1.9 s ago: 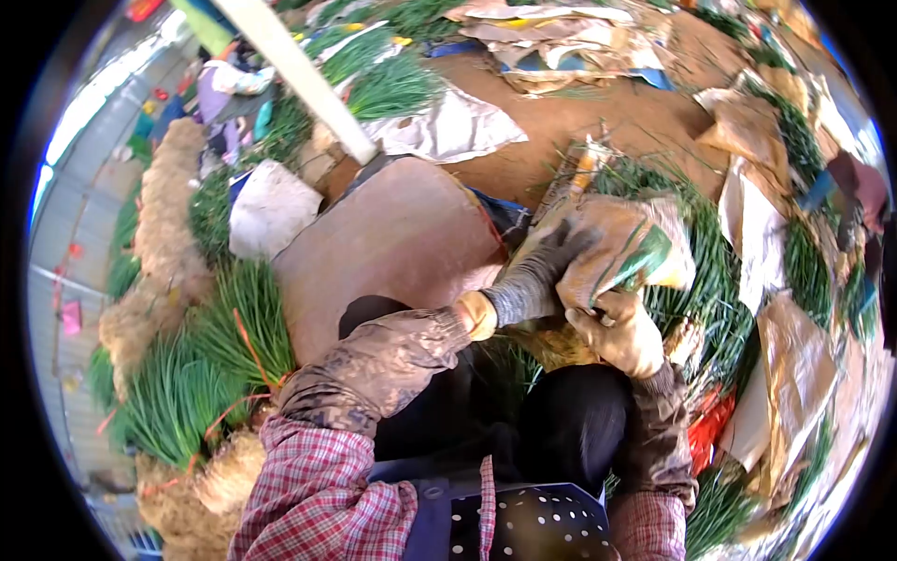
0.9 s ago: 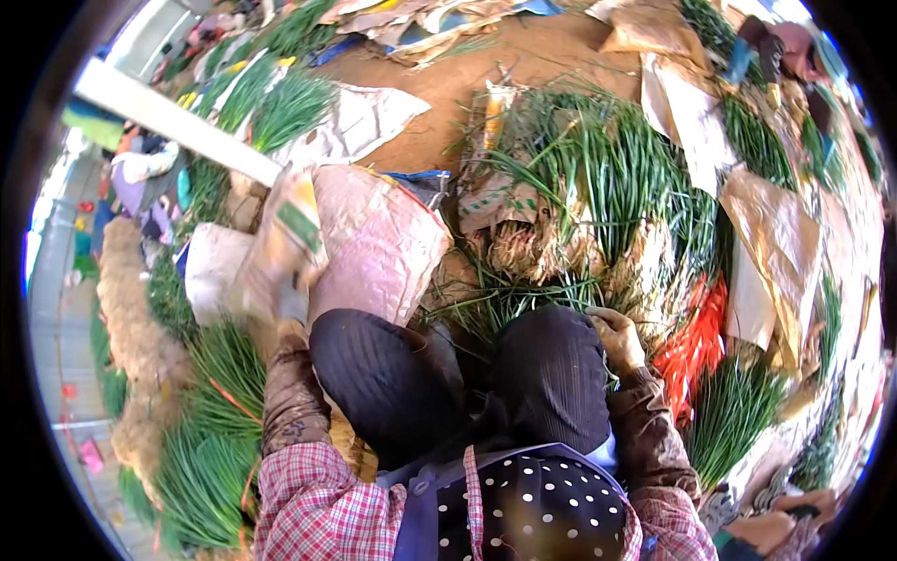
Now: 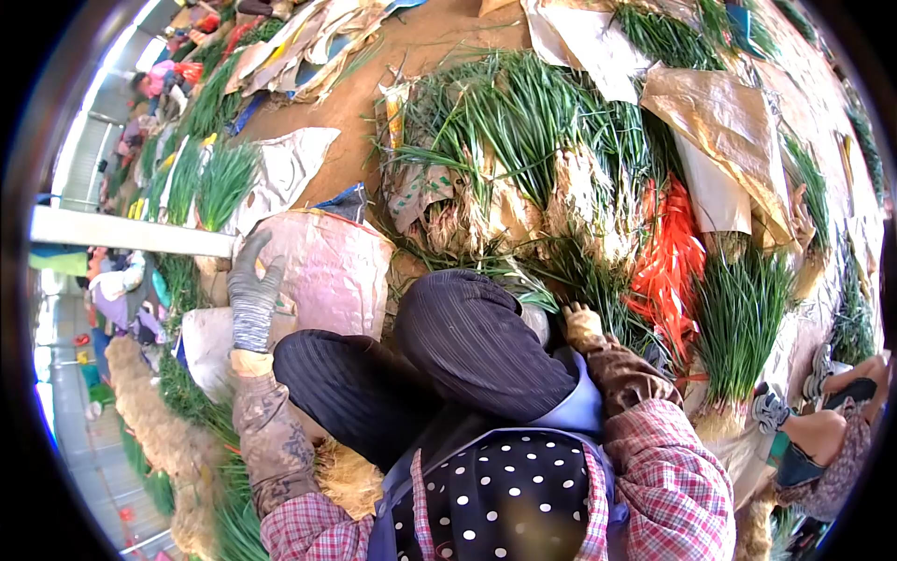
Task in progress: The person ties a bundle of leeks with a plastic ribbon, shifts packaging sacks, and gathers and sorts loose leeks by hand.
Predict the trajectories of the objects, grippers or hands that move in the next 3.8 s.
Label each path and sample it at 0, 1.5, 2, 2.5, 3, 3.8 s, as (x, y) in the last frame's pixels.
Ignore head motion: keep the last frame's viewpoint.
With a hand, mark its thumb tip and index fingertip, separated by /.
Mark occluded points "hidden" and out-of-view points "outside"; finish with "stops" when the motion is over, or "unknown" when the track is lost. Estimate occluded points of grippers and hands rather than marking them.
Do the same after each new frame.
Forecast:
red plastic ribbon: hidden (652, 298) (622, 350) (558, 155) (310, 251) (284, 338)
left hand: (278, 261)/(266, 234) (424, 245)/(422, 221) (433, 251)/(431, 227) (497, 209)/(507, 199) (253, 255)/(262, 245) (251, 372)/(257, 360)
right hand: (562, 324)/(567, 311) (651, 301)/(649, 305) (604, 446)/(608, 448) (550, 207)/(550, 196) (397, 229)/(389, 238) (284, 323)/(302, 313)

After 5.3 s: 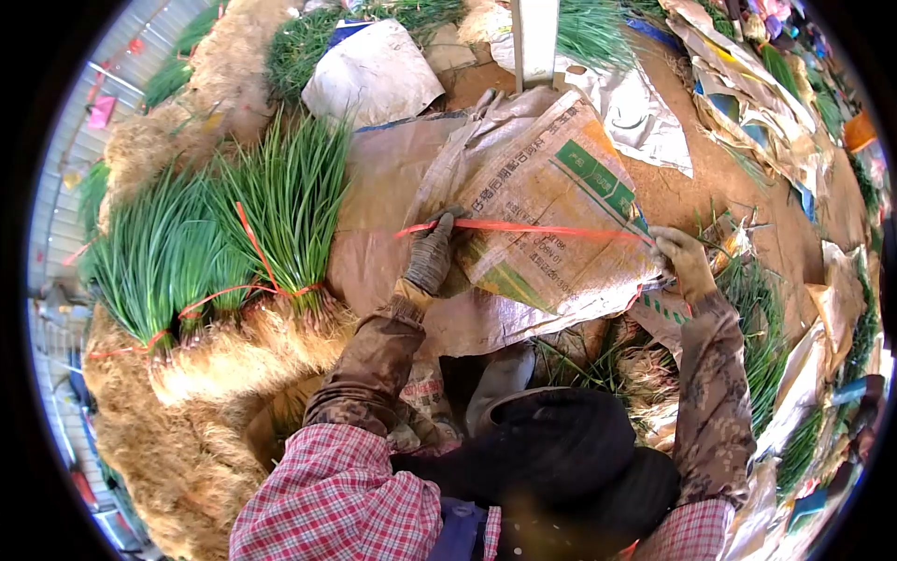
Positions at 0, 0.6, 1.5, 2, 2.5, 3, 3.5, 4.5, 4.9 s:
tan woven sack with green print: (544, 208) (527, 249) (694, 249) (700, 243) stops
red plastic ribbon: (533, 229) (541, 207) (583, 187) (485, 183) (521, 173) stops
small bunch of green leeks: hidden hidden hidden hidden hidden hidden hidden (694, 459) (713, 457)
left hand: (449, 219)/(459, 214) (471, 233)/(483, 231) (486, 169)/(497, 166) (360, 223)/(369, 225) (405, 261)/(427, 266) (762, 474)/(756, 466) (679, 475)/(680, 465) (659, 487)/(653, 486) (679, 473)/(676, 472)
right hand: (658, 245)/(650, 236) (591, 279)/(606, 273) (725, 230)/(725, 227) (665, 226)/(677, 196) (570, 499)/(571, 499) (678, 479)/(683, 473) (686, 482)/(684, 482) (676, 471)/(674, 462) (620, 480)/(617, 481)

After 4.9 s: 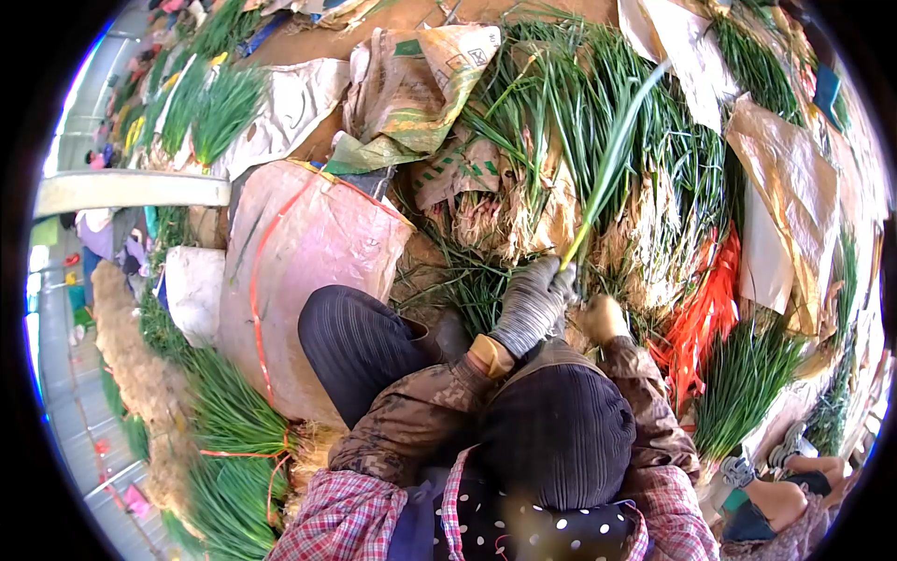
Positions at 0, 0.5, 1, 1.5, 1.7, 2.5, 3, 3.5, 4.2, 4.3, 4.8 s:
small bunch of green leeks: (591, 210) (479, 209) (494, 216) (476, 218) (468, 216) (464, 204) (440, 202) (470, 212) (466, 208) (467, 209) (449, 207)
left hand: (570, 271)/(571, 272) (525, 245)/(532, 238) (533, 261)/(536, 264) (503, 269)/(501, 268) (487, 265)/(488, 264) (488, 258)/(484, 262) (479, 242)/(481, 238) (506, 266)/(500, 263) (497, 262)/(497, 267) (492, 256)/(491, 260) (487, 256)/(487, 255)
right hand: (583, 312)/(586, 313) (551, 216)/(559, 221) (529, 243)/(529, 242) (554, 285)/(558, 288) (539, 303)/(555, 293) (523, 295)/(540, 292) (508, 160)/(524, 161) (501, 240)/(506, 238) (495, 225)/(495, 230) (502, 250)/(506, 253) (522, 210)/(535, 205)

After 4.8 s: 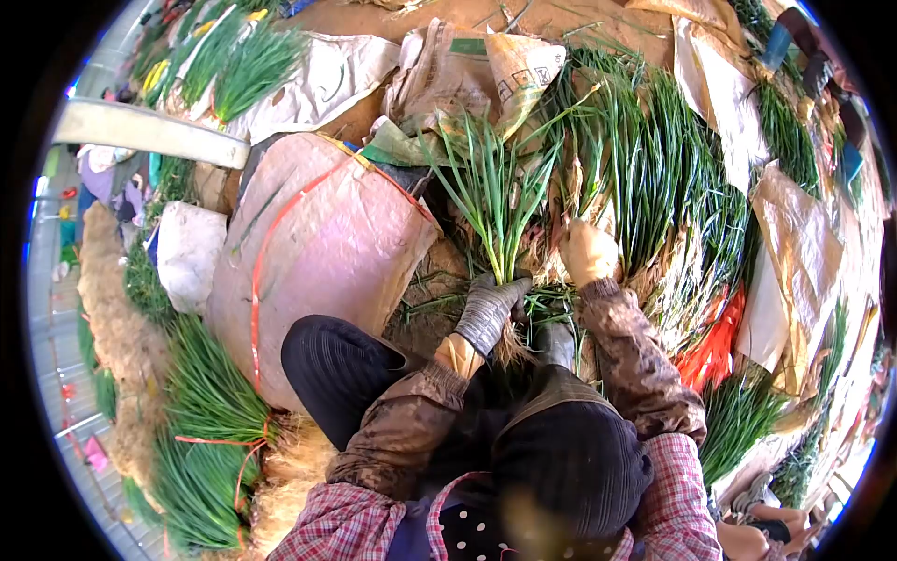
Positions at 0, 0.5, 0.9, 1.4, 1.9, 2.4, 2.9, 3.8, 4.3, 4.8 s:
small bunch of green leeks: (499, 224) (494, 220) (503, 226) (523, 233) (499, 219) (500, 225) (517, 227) (475, 219) (502, 223) (502, 222)
left hand: (530, 282)/(527, 281) (526, 273)/(523, 266) (538, 282)/(532, 281) (546, 296)/(539, 296) (526, 270)/(525, 273) (532, 283)/(531, 275) (538, 292)/(530, 294) (524, 269)/(520, 269) (537, 282)/(534, 277) (545, 279)/(538, 277)
right hand: (564, 240)/(576, 237) (560, 236)/(572, 235) (530, 270)/(542, 268) (548, 242)/(543, 246) (543, 320)/(551, 316) (531, 290)/(541, 292) (546, 268)/(543, 270) (530, 280)/(536, 276) (549, 243)/(535, 243) (580, 289)/(597, 287)

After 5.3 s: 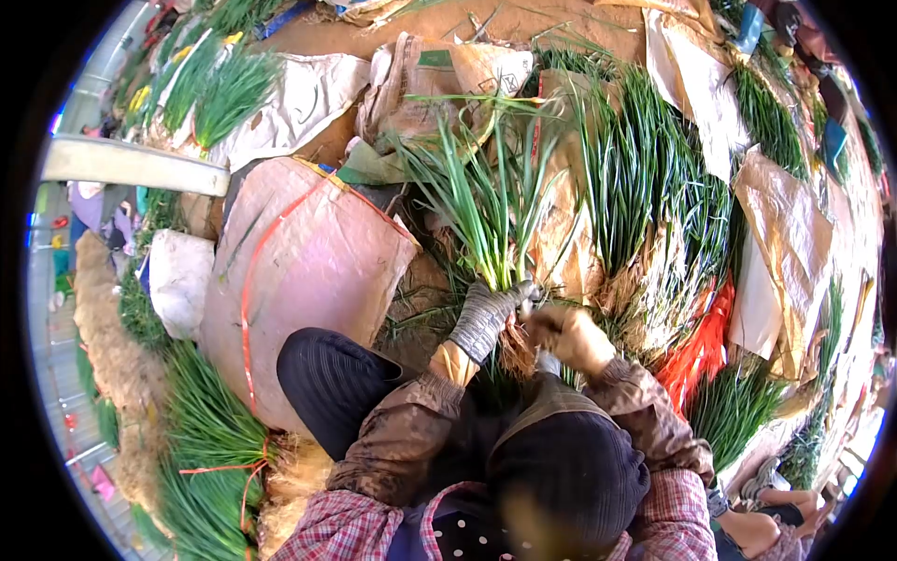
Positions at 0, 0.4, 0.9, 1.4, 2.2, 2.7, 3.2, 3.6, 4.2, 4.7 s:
small bunch of green leeks: (491, 231) (508, 234) (515, 250) (449, 224) (554, 247) (570, 263) (557, 252) (555, 248) (572, 250) (564, 252)
left hand: (530, 283)/(528, 288) (542, 298)/(532, 301) (547, 316)/(542, 316) (461, 329)/(475, 322) (586, 313)/(585, 301) (594, 321)/(582, 324) (575, 325)/(562, 321) (563, 317)/(551, 317) (582, 316)/(571, 317) (583, 320)/(575, 322)
right hand: (535, 317)/(537, 313) (542, 261)/(538, 266) (552, 170)/(562, 135) (568, 189)/(569, 183) (626, 251)/(632, 257) (610, 312)/(599, 310) (574, 347)/(584, 344) (597, 291)/(605, 287) (577, 336)/(573, 336) (590, 290)/(583, 286)

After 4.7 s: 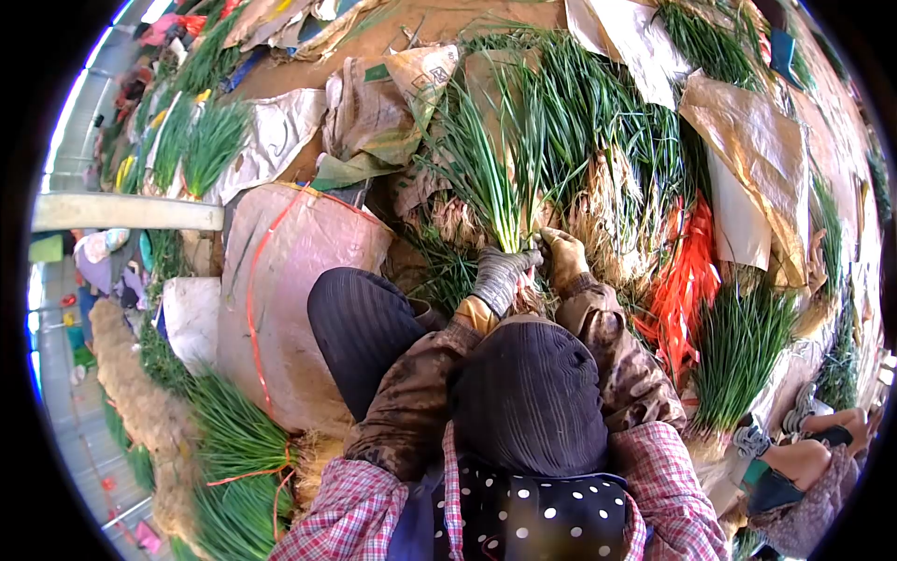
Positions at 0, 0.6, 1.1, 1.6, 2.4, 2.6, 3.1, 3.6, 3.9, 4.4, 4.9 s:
small bunch of green leeks: (506, 196) (494, 198) (493, 198) (458, 205) (492, 202) (492, 204) (480, 199) (487, 204) (481, 192) (479, 199) (467, 187)
left hand: (538, 252)/(531, 255) (521, 260)/(512, 263) (513, 261)/(508, 267) (510, 246)/(507, 240) (527, 255)/(518, 267) (523, 254)/(514, 260) (518, 258)/(507, 270) (520, 256)/(514, 261) (514, 253)/(507, 250) (521, 254)/(518, 244) (512, 238)/(509, 226)
right hand: (542, 226)/(537, 226) (571, 323)/(571, 316) (533, 246)/(531, 243) (556, 237)/(568, 234) (519, 234)/(522, 235) (529, 237)/(529, 242) (535, 204)/(547, 198) (521, 236)/(524, 240) (556, 322)/(565, 317) (564, 218)/(572, 218) (596, 223)/(602, 226)

